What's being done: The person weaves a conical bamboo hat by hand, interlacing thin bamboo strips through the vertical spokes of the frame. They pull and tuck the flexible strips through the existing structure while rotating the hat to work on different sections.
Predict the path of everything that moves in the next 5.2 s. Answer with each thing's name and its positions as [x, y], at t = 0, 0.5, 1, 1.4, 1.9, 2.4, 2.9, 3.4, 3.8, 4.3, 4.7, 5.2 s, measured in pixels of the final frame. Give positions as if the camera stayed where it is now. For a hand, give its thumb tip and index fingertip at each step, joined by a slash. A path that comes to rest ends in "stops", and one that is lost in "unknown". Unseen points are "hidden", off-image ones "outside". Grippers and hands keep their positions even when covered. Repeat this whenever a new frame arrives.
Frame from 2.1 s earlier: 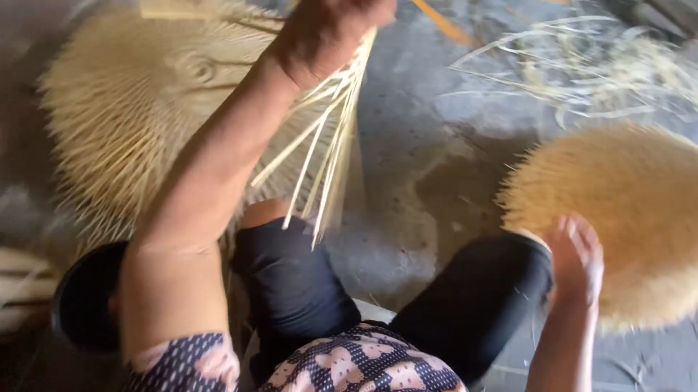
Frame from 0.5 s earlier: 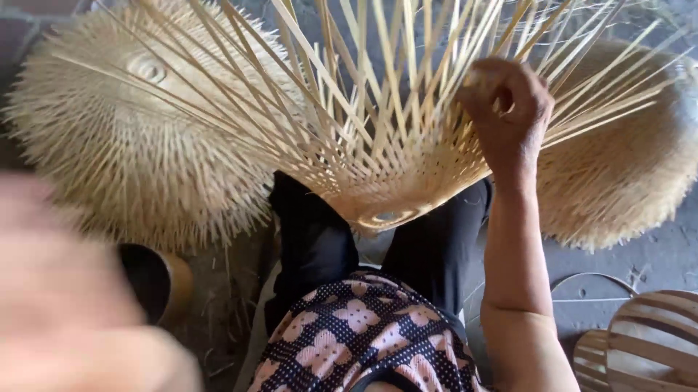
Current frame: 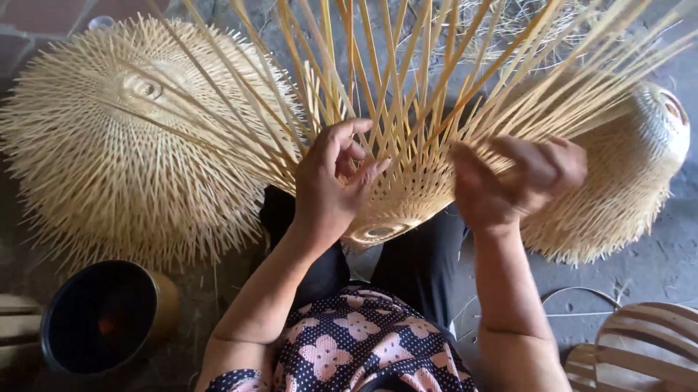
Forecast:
partly woven bamboo hat with long loose strips: [401, 180] [394, 178] [373, 181] [369, 180] [376, 181] [388, 181] [392, 186] [398, 188] [401, 180] [409, 188] [405, 186] [402, 190]
left hand: [383, 163]/[364, 120] [378, 164]/[351, 139] [346, 151]/[323, 115] [350, 141]/[323, 101] [367, 135]/[357, 110] [365, 141]/[369, 127] [378, 145]/[383, 131] [395, 143]/[397, 127] [391, 139]/[389, 121] [407, 153]/[406, 132] [403, 149]/[401, 137] [398, 156]/[397, 153]
right hand: [449, 146]/[486, 124] [382, 140]/[391, 111] [378, 129]/[393, 119] [376, 138]/[384, 119] [383, 138]/[390, 121] [388, 133]/[397, 117] [399, 137]/[428, 124] [409, 129]/[412, 126] [506, 131]/[507, 135] [432, 136]/[442, 122] [418, 137]/[432, 122] [403, 124]/[416, 115]

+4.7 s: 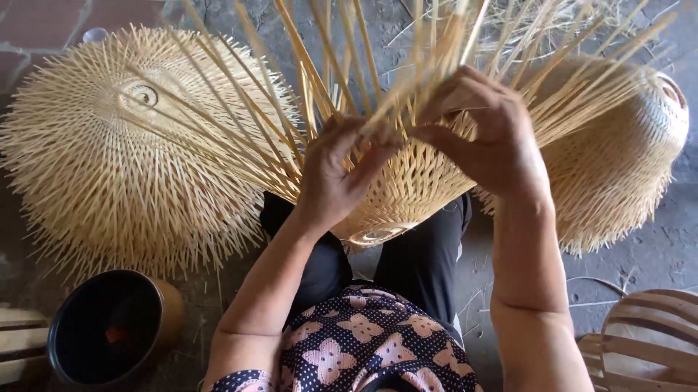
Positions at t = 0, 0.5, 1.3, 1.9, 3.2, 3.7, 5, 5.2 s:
partly woven bamboo hat with long loose strips: [401, 183] [399, 187] [377, 188] [391, 158] [396, 179] [397, 176] [404, 177] [403, 180]
left hand: [398, 147]/[395, 135] [393, 154]/[392, 151] [364, 143]/[351, 128] [338, 139]/[322, 139] [369, 144]/[368, 138] [368, 144]/[354, 106] [383, 140]/[373, 113] [395, 141]/[376, 101]
right hand: [412, 134]/[424, 119] [396, 122]/[409, 112] [381, 121]/[381, 113] [449, 76]/[462, 65] [435, 93]/[433, 95] [431, 95]/[445, 110] [431, 102]/[434, 99] [433, 104]/[438, 107]

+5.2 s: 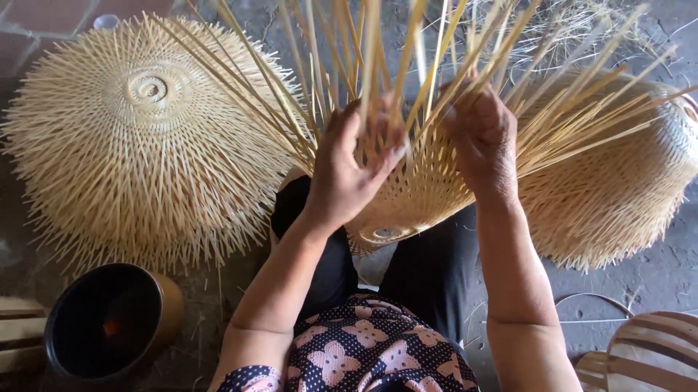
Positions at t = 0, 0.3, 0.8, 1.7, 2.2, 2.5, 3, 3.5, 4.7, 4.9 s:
partly woven bamboo hat with long loose strips: [412, 183] [413, 184] [411, 186] [414, 189] [412, 193] [406, 187] [406, 194] [401, 193] [385, 193] [388, 187]
left hand: [407, 144]/[391, 102] [401, 147]/[387, 129] [401, 148]/[395, 128] [408, 150]/[396, 117] [416, 161]/[410, 158] [402, 142]/[394, 125] [406, 168]/[402, 157] [387, 142]/[380, 129] [380, 152]/[371, 136] [374, 161]/[367, 149]
right hand: [445, 109]/[451, 112] [445, 105]/[452, 103] [442, 114]/[446, 108] [429, 114]/[434, 109] [411, 131]/[410, 120] [405, 137]/[424, 131] [393, 118]/[398, 72] [395, 128]/[382, 113] [393, 123]/[380, 119] [389, 116]/[392, 110]

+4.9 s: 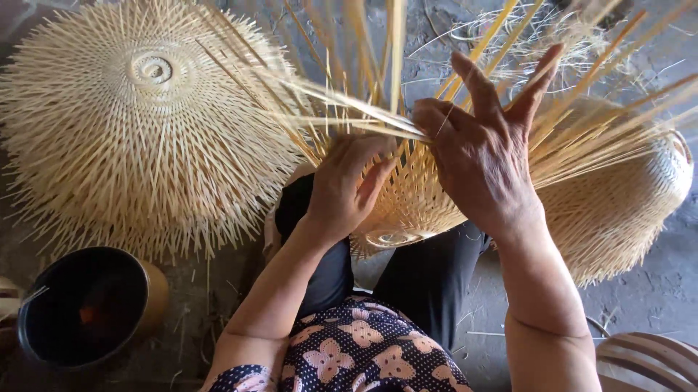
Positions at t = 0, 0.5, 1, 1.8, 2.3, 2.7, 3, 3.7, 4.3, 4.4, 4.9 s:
partly woven bamboo hat with long loose strips: [406, 191] [401, 192] [395, 189] [403, 190] [415, 194] [410, 192] [409, 195] [411, 191] [413, 192] [420, 192] [410, 191]
left hand: [392, 163]/[387, 151] [386, 162]/[357, 129] [397, 167]/[373, 119] [398, 168]/[385, 150] [389, 167]/[391, 168] [399, 162]/[390, 150] [398, 163]/[403, 156] [391, 156]/[383, 147] [410, 143]/[402, 90] [415, 142]/[408, 111] [401, 138]/[400, 109]
right hand: [416, 120]/[420, 114] [393, 143]/[420, 119] [392, 141]/[410, 119] [414, 146]/[417, 114] [401, 150]/[412, 121] [414, 142]/[425, 122] [408, 127]/[426, 113] [407, 131]/[418, 122] [424, 134]/[434, 135] [432, 125]/[441, 120] [410, 147]/[421, 115]

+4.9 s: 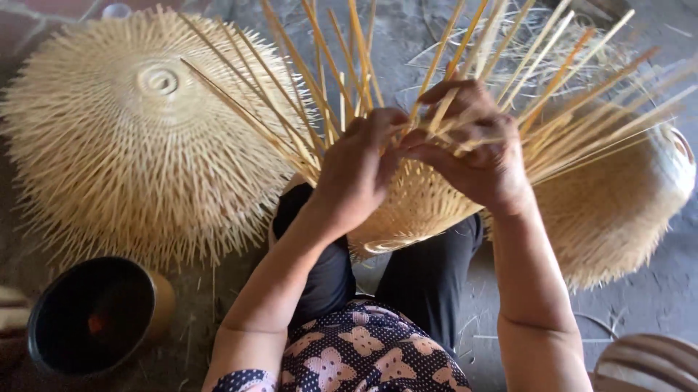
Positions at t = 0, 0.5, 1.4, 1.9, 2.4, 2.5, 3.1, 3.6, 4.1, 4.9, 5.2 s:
partly woven bamboo hat with long loose strips: [409, 198] [406, 199] [440, 206] [441, 201] [449, 203] [450, 203] [446, 205] [454, 206] [452, 205] [461, 205] [457, 209]
left hand: [400, 145]/[398, 116] [367, 174]/[375, 159] [409, 143]/[430, 118] [431, 157]/[433, 121] [449, 156]/[450, 108] [451, 160]/[449, 128] [452, 154]/[463, 132] [453, 171]/[451, 111] [452, 156]/[464, 152] [460, 169]/[473, 110] [458, 171]/[471, 116]
right hand: [409, 154]/[419, 123] [417, 152]/[413, 122] [436, 154]/[451, 145] [450, 147]/[466, 146] [484, 147]/[482, 152] [500, 134]/[487, 143] [483, 127]/[491, 126] [471, 153]/[492, 147] [495, 137]/[507, 128] [495, 172]/[503, 161] [473, 157]/[480, 159]

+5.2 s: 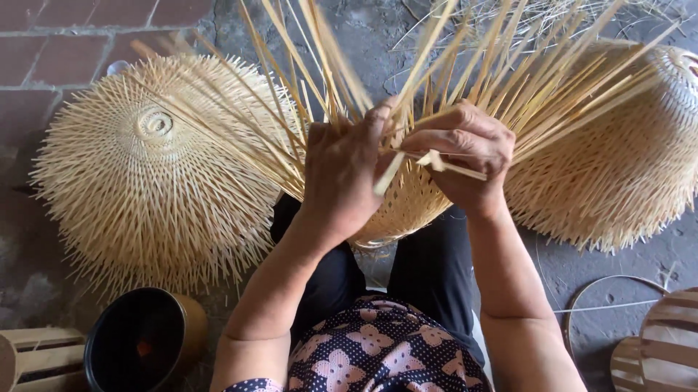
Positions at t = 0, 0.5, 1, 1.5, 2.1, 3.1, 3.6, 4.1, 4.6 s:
left hand: [404, 156]/[392, 101] [405, 156]/[402, 153] [407, 150]/[401, 153] [414, 156]/[406, 110] [418, 163]/[407, 136] [412, 149]/[403, 106] [401, 155]/[405, 146] [399, 146]/[397, 120] [399, 153]/[399, 130]
right hand: [402, 140]/[406, 141] [419, 131]/[428, 124] [429, 134]/[443, 131] [433, 144]/[445, 136] [435, 146]/[446, 143] [413, 157]/[420, 153] [419, 145]/[425, 150] [436, 196]/[443, 163] [436, 154]/[443, 147]

